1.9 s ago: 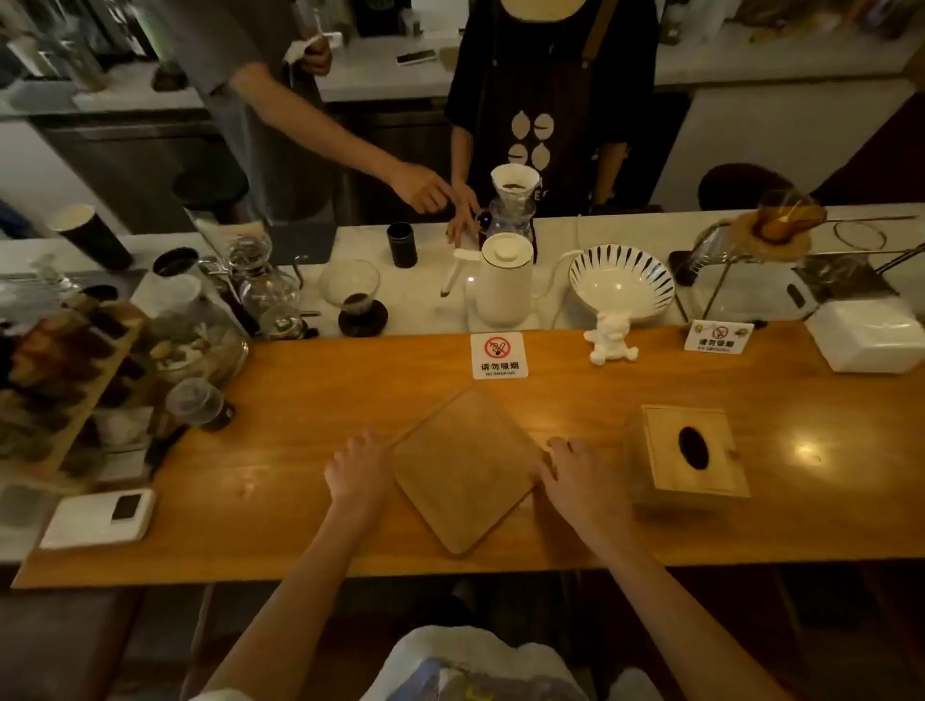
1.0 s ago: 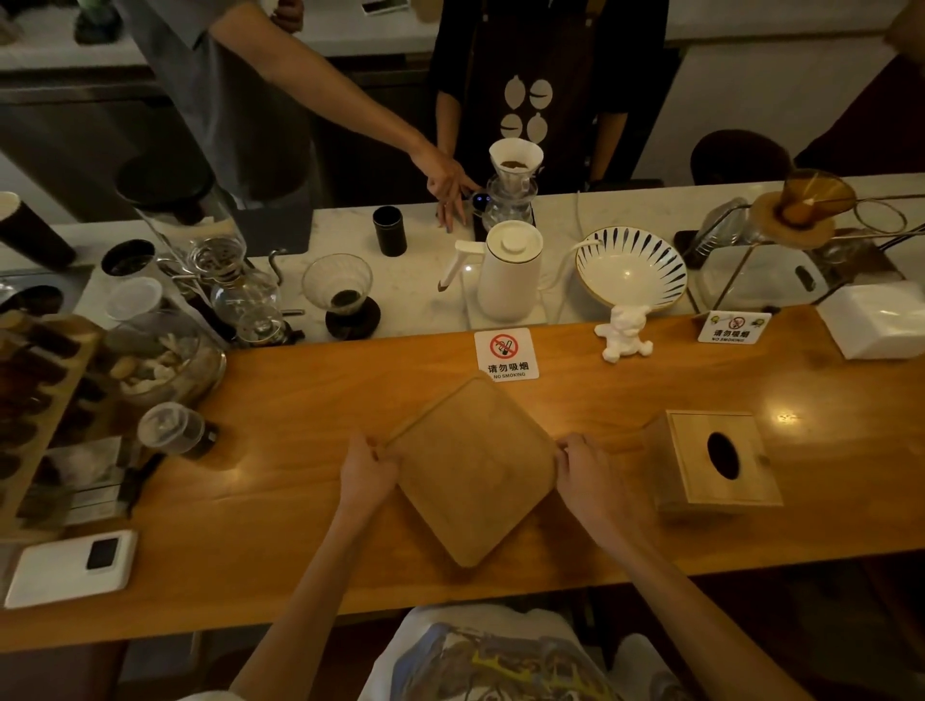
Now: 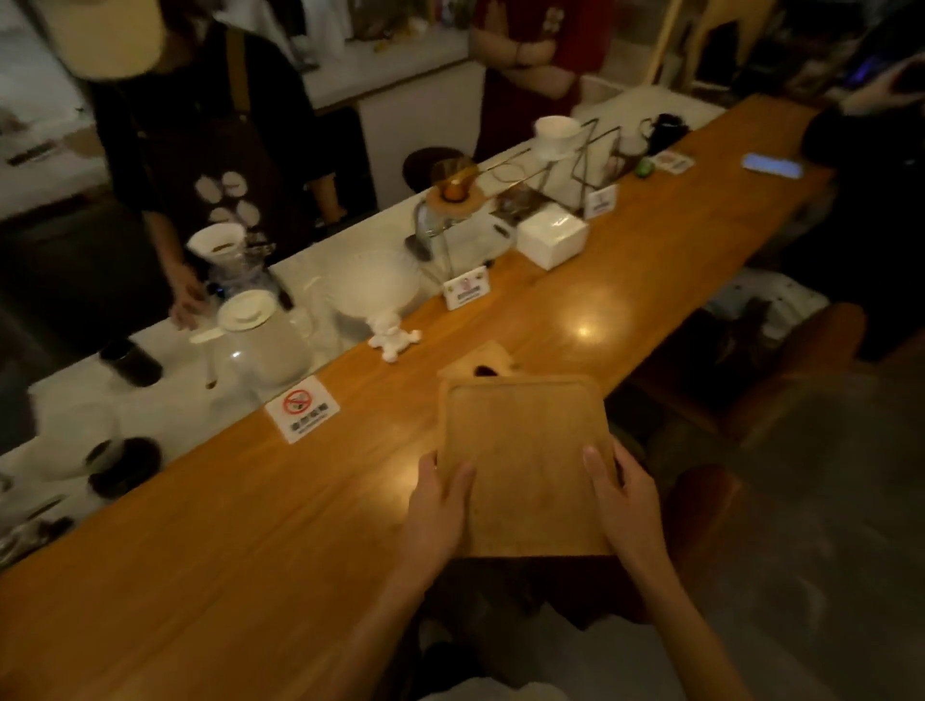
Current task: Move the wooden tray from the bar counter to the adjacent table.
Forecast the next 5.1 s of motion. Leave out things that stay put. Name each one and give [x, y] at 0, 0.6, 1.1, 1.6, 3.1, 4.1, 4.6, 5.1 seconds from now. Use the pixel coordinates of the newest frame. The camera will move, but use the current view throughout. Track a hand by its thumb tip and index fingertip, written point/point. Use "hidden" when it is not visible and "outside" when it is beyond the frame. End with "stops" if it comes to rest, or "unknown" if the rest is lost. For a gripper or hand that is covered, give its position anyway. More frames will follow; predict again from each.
square wooden tray: [525, 464] outside outside outside outside outside [878, 20] [840, 48]
left hand: [472, 456]/[440, 439] outside outside outside outside outside [882, 18]/[869, 23] [858, 51]/[857, 55]
right hand: [588, 446]/[586, 423] outside outside outside outside outside [882, 10]/[860, 13] [831, 33]/[809, 37]

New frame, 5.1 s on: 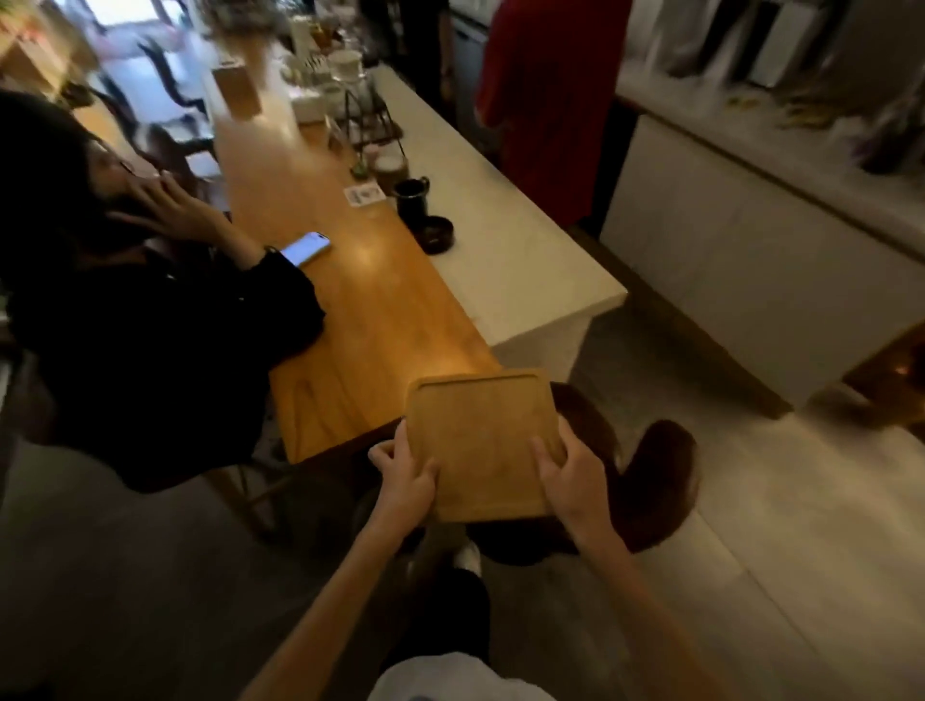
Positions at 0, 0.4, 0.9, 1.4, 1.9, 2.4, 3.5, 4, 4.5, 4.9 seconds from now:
square wooden tray: [483, 445] [425, 386] [400, 375] [394, 365] [397, 369] [387, 371] [374, 378] stops
left hand: [439, 455]/[406, 413] [408, 395]/[359, 371] [386, 382]/[335, 367] [376, 385]/[346, 359] [372, 438]/[362, 404] [365, 431]/[354, 411] [358, 448]/[340, 406] [359, 449]/[339, 412] [359, 459]/[338, 421] [355, 452]/[334, 418]
right hand: [535, 436]/[557, 413] [463, 378]/[484, 363] [438, 364]/[452, 351] [433, 363]/[443, 336] [448, 404]/[437, 366] [443, 405]/[432, 366] [431, 413]/[421, 374] stops

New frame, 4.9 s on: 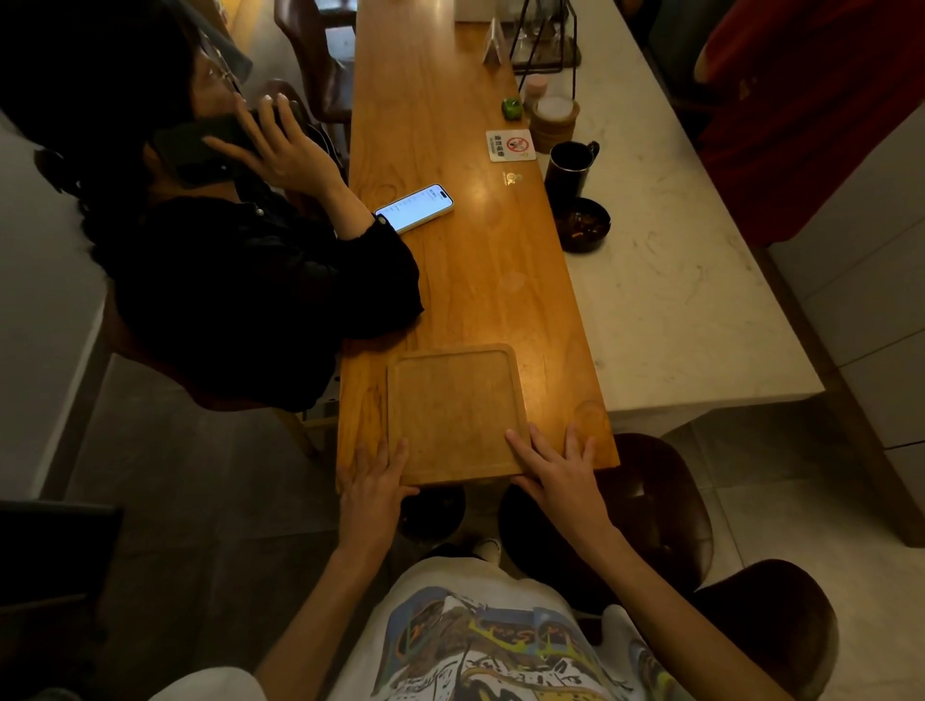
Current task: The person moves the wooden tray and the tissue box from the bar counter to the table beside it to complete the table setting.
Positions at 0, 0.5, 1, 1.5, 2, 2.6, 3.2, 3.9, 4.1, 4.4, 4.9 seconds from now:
left hand: [411, 499]/[399, 447] [423, 487]/[379, 428] [410, 477]/[381, 433] [412, 476]/[382, 431] [366, 443]/[368, 462] outside outside outside outside outside outside
right hand: [513, 485]/[512, 432] [517, 459]/[547, 412] [509, 465]/[531, 420] [517, 449]/[537, 417] [569, 436]/[555, 453] [66, 565]/[99, 583] outside outside outside outside outside

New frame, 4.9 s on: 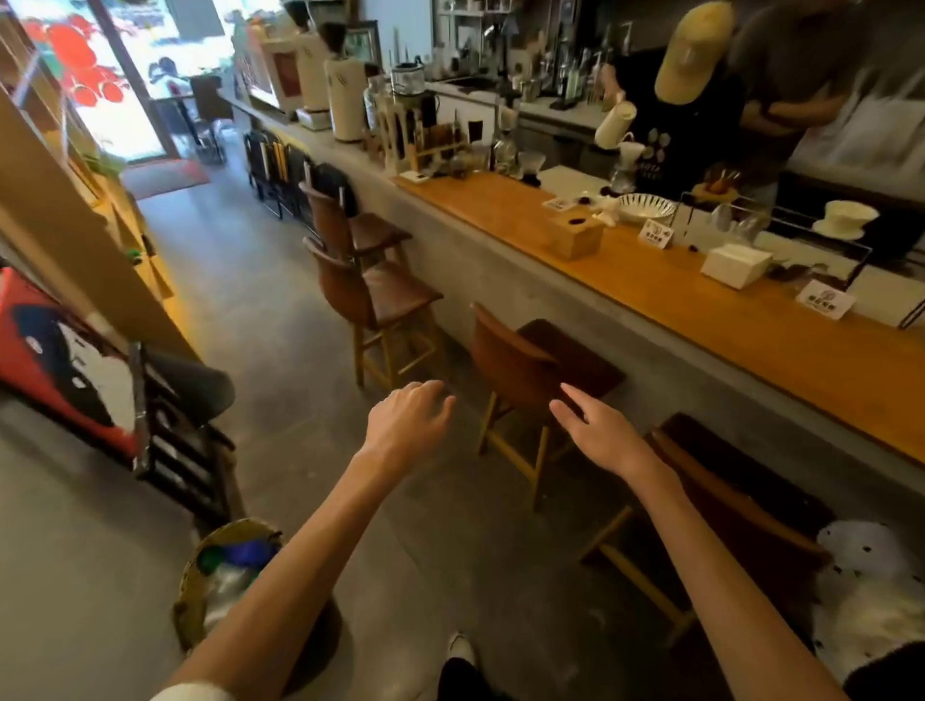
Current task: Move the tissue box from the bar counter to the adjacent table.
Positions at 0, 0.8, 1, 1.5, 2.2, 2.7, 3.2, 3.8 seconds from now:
wooden tissue box with oval hole: [575, 234] [575, 234] [575, 234] [575, 234] [577, 235] [576, 230] [527, 269] [416, 384]
left hand: [455, 394]/[448, 390] [389, 237]/[395, 243] [426, 220]/[430, 229] [514, 203]/[518, 210] [580, 212]/[590, 212] [578, 209]/[583, 211] [528, 231]/[546, 248] [431, 347]/[455, 375]
right hand: [553, 399]/[562, 380] [437, 250]/[440, 255] [463, 234]/[465, 240] [548, 224]/[552, 232] [575, 218]/[583, 246] [572, 215]/[588, 234] [523, 257]/[541, 285] [394, 352]/[392, 385]

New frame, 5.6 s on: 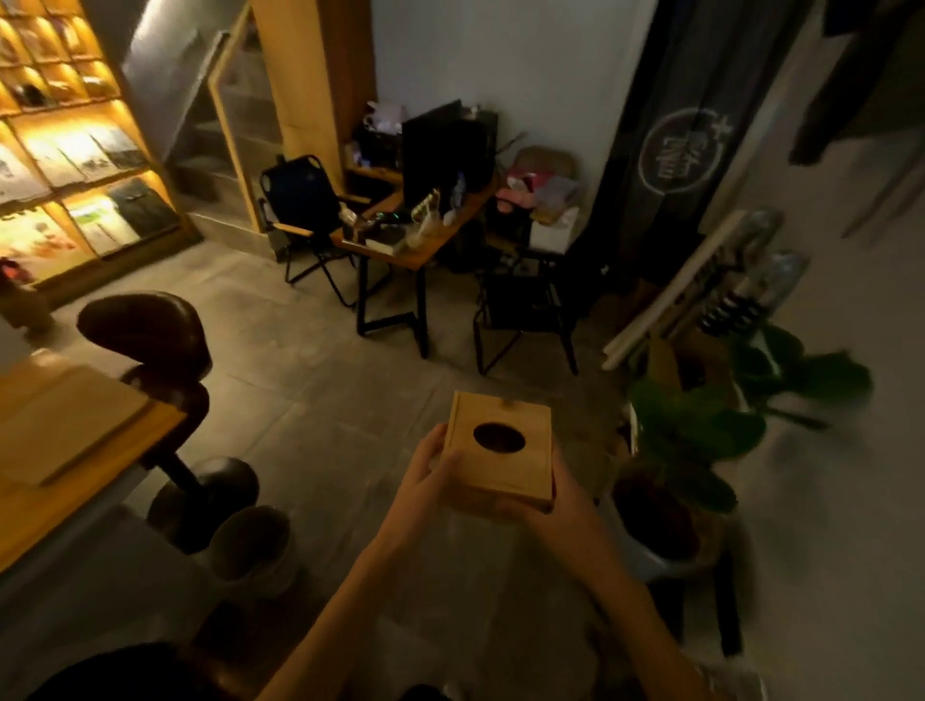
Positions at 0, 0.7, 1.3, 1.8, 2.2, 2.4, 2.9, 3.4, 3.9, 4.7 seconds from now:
wooden tissue box with oval hole: [499, 449] [392, 263] [230, 231] [155, 237] [108, 235] [71, 251] outside outside outside [8, 343]
left hand: [463, 440]/[461, 411] [383, 263]/[357, 269] [229, 235]/[190, 245] [153, 234]/[134, 254] [119, 230]/[113, 252] [77, 250]/[81, 281] outside outside [0, 323]/outside [20, 338]/[14, 355]
right hand: [494, 490]/[529, 427] [406, 245]/[398, 248] [240, 217]/[230, 214] [150, 219]/[139, 236] [116, 222]/[96, 245] [61, 229]/[58, 257] outside outside outside outside

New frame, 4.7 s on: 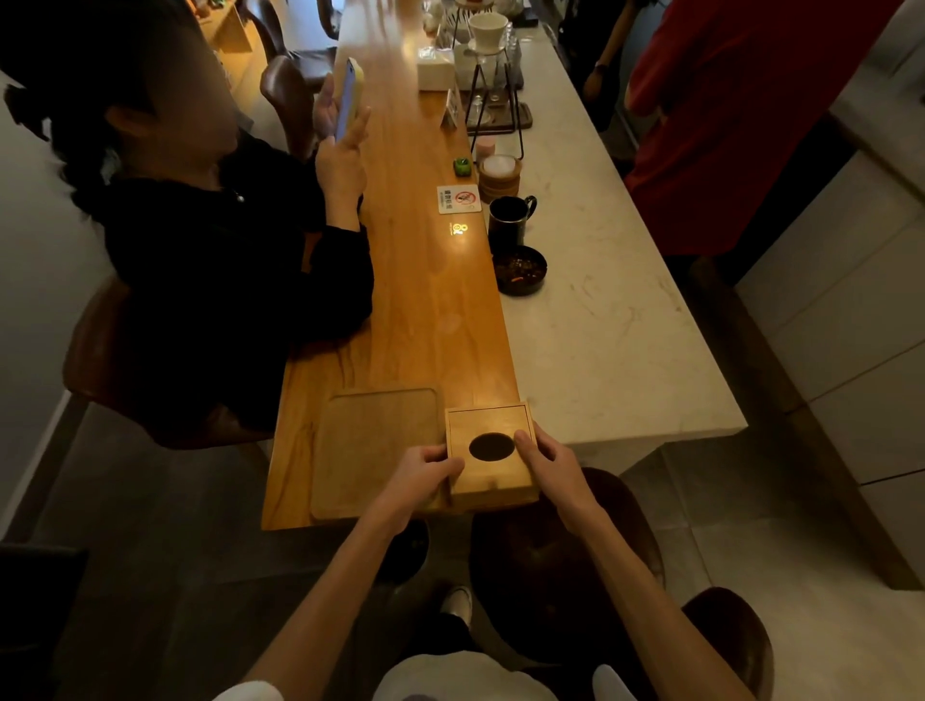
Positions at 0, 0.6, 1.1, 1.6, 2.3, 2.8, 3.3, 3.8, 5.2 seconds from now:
left hand: [462, 461]/[464, 450] [462, 465]/[465, 452] [458, 467]/[465, 454] [458, 467]/[462, 453] [454, 519]/[446, 484] [450, 509]/[448, 486] [417, 521]/[394, 447] [364, 526]/[358, 467] [455, 505]/[451, 446]
right hand: [514, 432]/[519, 419] [515, 434]/[519, 422] [516, 435]/[518, 423] [521, 434]/[525, 422] [520, 503]/[525, 475] [520, 501]/[525, 475] [514, 511]/[538, 452] [515, 503]/[520, 468] [492, 483]/[537, 432]

